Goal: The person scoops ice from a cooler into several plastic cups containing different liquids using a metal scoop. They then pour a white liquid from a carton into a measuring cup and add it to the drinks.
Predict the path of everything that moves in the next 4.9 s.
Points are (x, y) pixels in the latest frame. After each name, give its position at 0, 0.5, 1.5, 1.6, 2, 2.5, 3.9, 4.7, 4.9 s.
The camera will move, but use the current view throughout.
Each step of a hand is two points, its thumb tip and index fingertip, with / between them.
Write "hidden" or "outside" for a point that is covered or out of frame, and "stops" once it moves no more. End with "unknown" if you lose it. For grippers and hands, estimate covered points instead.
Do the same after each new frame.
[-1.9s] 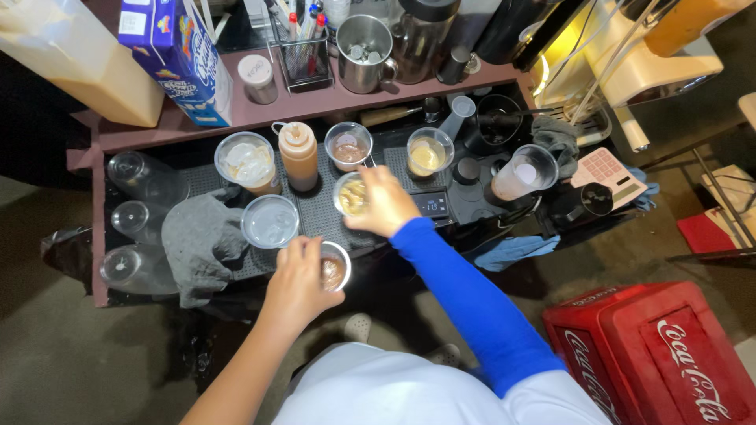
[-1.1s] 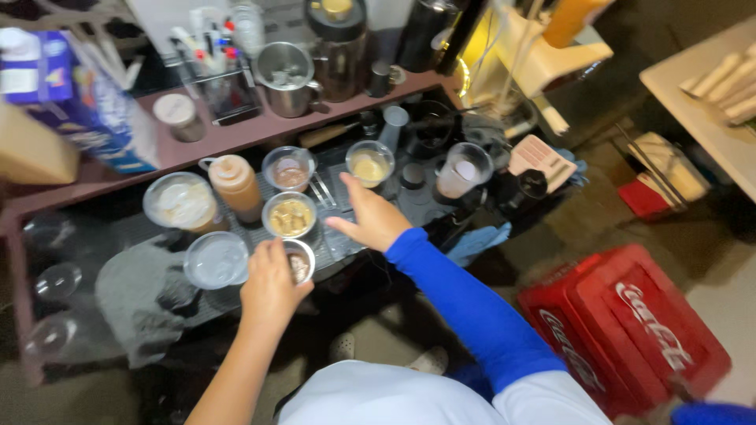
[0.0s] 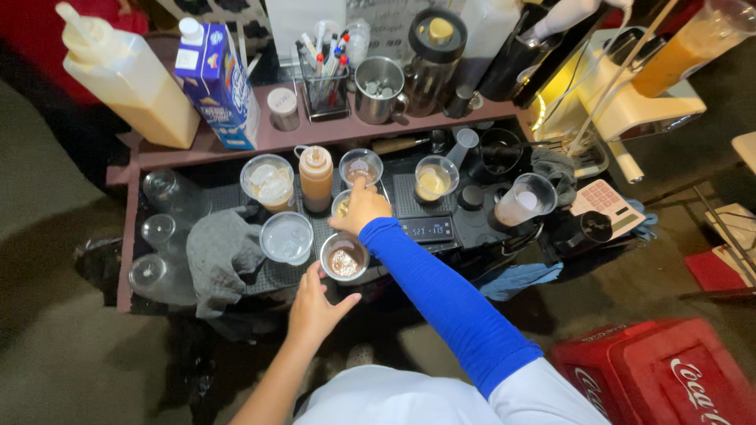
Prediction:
clear plastic cup of chocolate drink: (344, 259) (336, 250) (713, 341) outside outside outside outside outside outside
plastic cup of coffee with golden foam: (346, 209) (346, 194) (376, 210) (376, 210) hidden hidden hidden hidden hidden
left hand: (358, 297)/(320, 262) (356, 265)/(324, 231) (712, 380)/(720, 314) outside outside outside outside outside outside
right hand: (331, 224)/(362, 183) (324, 213)/(359, 172) outside outside outside outside outside outside outside

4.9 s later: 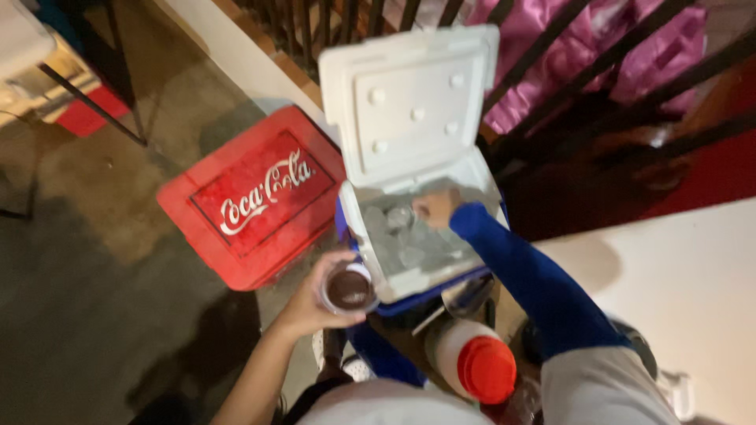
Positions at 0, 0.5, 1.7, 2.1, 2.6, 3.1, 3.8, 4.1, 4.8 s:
clear plastic cup of chocolate drink: (348, 288) (332, 284) (336, 290) (343, 281) (350, 279) (354, 285) (350, 272) (346, 274) (346, 277)
metal ice scoop: (400, 217) (414, 234) (379, 277) (434, 184) (409, 196) (395, 206) (395, 234) (393, 248) (421, 198)
left hand: (360, 321)/(353, 259) (346, 320)/(332, 257) (360, 311)/(331, 259) (359, 310)/(341, 251) (361, 310)/(354, 250) (364, 314)/(356, 254) (370, 296)/(347, 244) (370, 297)/(347, 245) (358, 309)/(352, 248)
right hand: (422, 215)/(422, 213) (442, 228)/(440, 224) (411, 260)/(411, 249) (450, 179)/(449, 179) (425, 198)/(424, 197) (412, 199)/(413, 201) (427, 210)/(428, 215) (424, 223)/(432, 221) (437, 188)/(436, 189)

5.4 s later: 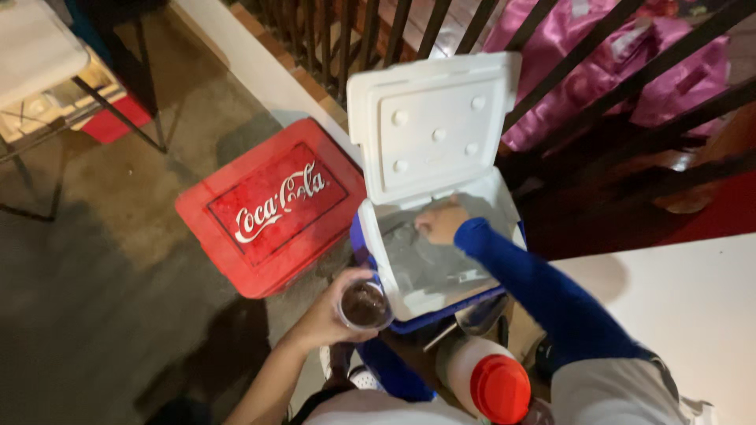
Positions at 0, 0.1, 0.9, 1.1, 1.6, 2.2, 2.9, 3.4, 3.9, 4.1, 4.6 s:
clear plastic cup of chocolate drink: (364, 303) (362, 302) (361, 297) (362, 301) (359, 319) (365, 316) (363, 314) (344, 315) (325, 329) (319, 338) (332, 330)
metal ice scoop: (404, 234) (414, 232) (423, 239) (400, 297) (414, 234) (401, 243) (415, 272) (469, 258) (407, 238) stops
left hand: (374, 336)/(368, 274) (374, 336)/(367, 274) (380, 324)/(360, 272) (385, 325)/(362, 274) (376, 348)/(356, 291) (378, 352)/(366, 292) (386, 337)/(356, 290) (375, 333)/(331, 293) (354, 348)/(310, 308) (348, 355)/(305, 313) (360, 350)/(319, 309)
right hand: (423, 226)/(421, 226) (430, 227)/(428, 225) (456, 228)/(455, 236) (435, 268)/(441, 264) (425, 224)/(426, 221) (415, 224)/(417, 225) (449, 243)/(450, 239) (506, 255)/(511, 252) (411, 233)/(412, 236) (423, 232)/(426, 234) (433, 242)/(430, 233)

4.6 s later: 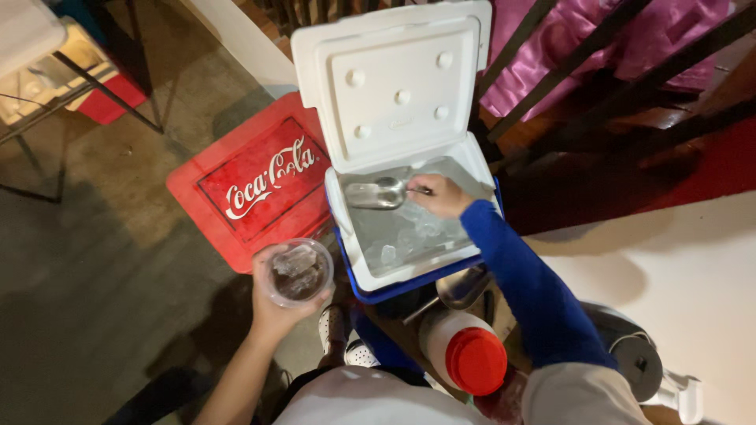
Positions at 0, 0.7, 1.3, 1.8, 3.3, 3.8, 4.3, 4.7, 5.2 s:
clear plastic cup of chocolate drink: (298, 272) (303, 324) outside outside outside outside outside outside outside
metal ice scoop: (377, 192) (382, 225) (401, 205) stops
left hand: (327, 293)/(284, 249) (346, 300)/(295, 260) outside outside outside outside outside outside outside
right hand: (410, 197)/(409, 189) (434, 223)/(438, 214) outside outside outside outside outside outside outside

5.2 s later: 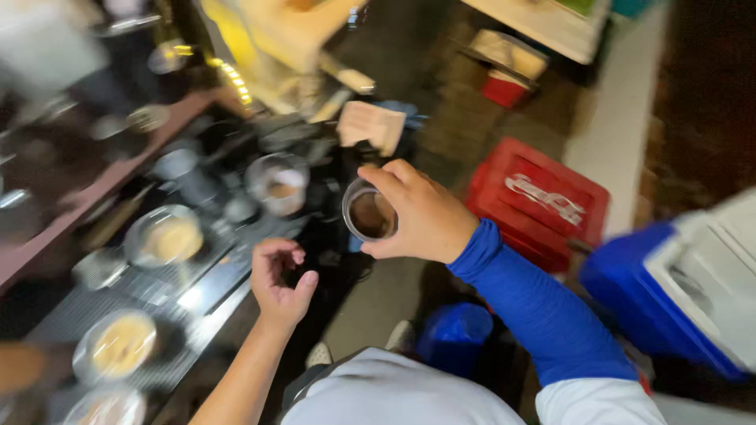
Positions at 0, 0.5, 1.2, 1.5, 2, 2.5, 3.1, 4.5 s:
clear plastic cup of chocolate drink: (371, 210) (640, 269) (678, 273) (680, 284) (684, 295) (699, 280) (705, 284) (706, 282)
metal ice scoop: (697, 289) (697, 289) (664, 330) outside (738, 353) (735, 354) (702, 307) (689, 334)
left hand: (316, 269)/(290, 243) (600, 306)/(607, 248) (642, 305)/(657, 276) (640, 312)/(663, 291) (640, 320)/(667, 304) (650, 305)/(681, 285) (651, 308)/(687, 291) (654, 308)/(688, 292)
right hand: (367, 251)/(360, 173) (606, 296)/(645, 237) (657, 308)/(656, 309) outside outside/(750, 368) (755, 376)/(752, 379) (718, 310)/(711, 312) (698, 332)/(694, 337)

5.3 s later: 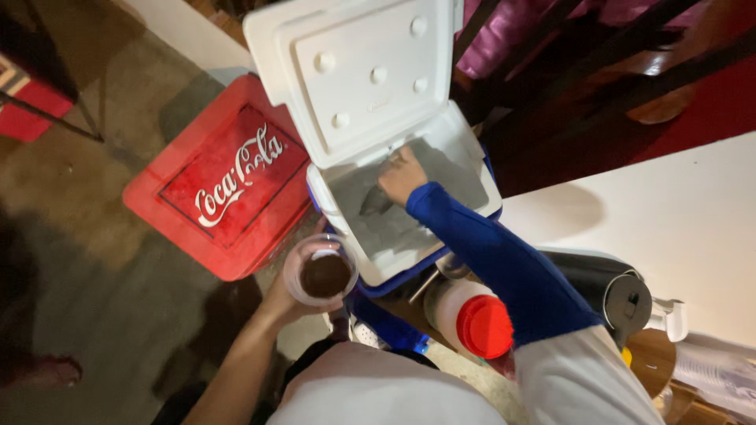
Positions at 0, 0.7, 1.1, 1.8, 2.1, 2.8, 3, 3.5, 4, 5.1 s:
metal ice scoop: (377, 201) (383, 223) (399, 213) (350, 242) (378, 199) (368, 205) (373, 205) (373, 210) (382, 211) (386, 196)
left hand: (340, 304)/(333, 249) (343, 302)/(333, 246) (340, 293)/(318, 239) (351, 284)/(317, 234) (345, 291)/(316, 241) (343, 307)/(326, 254) (344, 306)/(326, 253) (347, 306)/(329, 253) (345, 305)/(327, 253) (341, 286)/(311, 237)
right hand: (388, 182)/(392, 182) (393, 200)/(401, 201) (411, 187)/(423, 188) (371, 203)/(395, 212) (421, 179)/(434, 182) (369, 198)/(374, 195) (384, 193)/(378, 191) (379, 191)/(383, 191) (386, 183)/(392, 185) (429, 185)/(434, 180)

